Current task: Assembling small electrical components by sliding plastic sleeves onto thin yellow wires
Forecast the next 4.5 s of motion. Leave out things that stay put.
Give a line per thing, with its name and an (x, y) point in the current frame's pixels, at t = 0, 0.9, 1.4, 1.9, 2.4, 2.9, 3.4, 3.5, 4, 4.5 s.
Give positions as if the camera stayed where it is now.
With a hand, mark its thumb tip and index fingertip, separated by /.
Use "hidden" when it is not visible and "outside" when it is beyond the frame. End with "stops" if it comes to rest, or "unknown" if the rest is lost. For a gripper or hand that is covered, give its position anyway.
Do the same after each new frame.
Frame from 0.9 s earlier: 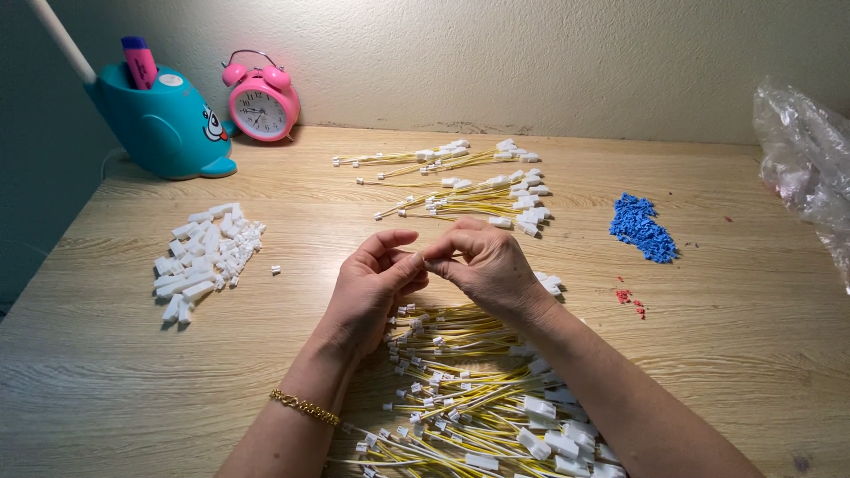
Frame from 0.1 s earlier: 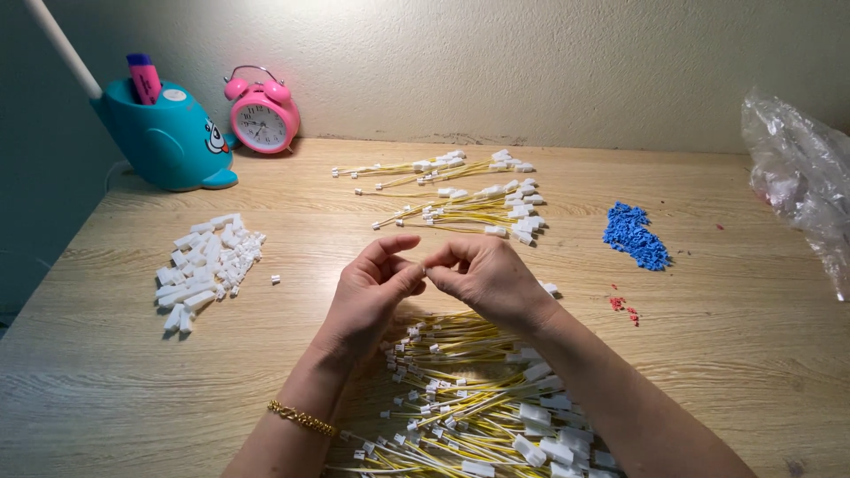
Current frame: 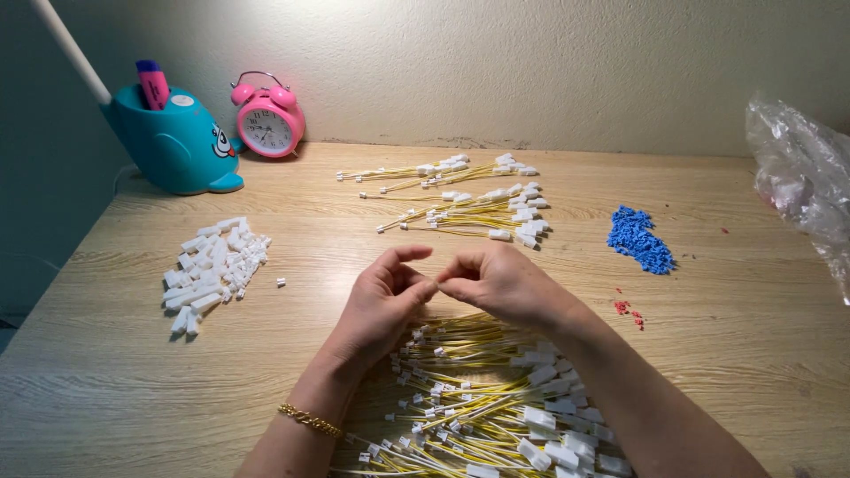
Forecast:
yellow wire with white connectors: (437, 284) (493, 222) (485, 238) (478, 250) (472, 261) (471, 238) stops
yellow wire with white connectors: hidden hidden (410, 244) (415, 250) (412, 225) (436, 228) (459, 247) (460, 247) (459, 251) (452, 252)
left hand: (439, 287)/(431, 256) (416, 259)/(416, 248) (411, 252)/(406, 243) (416, 258)/(413, 251) (383, 244)/(386, 245) (392, 251)/(391, 248) (402, 258)/(403, 258) (404, 258)/(405, 258) (409, 258)/(410, 256) (413, 258)/(416, 260)
right hand: (443, 286)/(433, 288) (398, 201)/(401, 200) (410, 242)/(411, 241) (415, 250)/(419, 246) (475, 245)/(483, 239) (556, 238)/(548, 231) (613, 283)/(619, 289) (606, 287)/(614, 292) (581, 244)/(583, 252) (470, 264)/(465, 256)

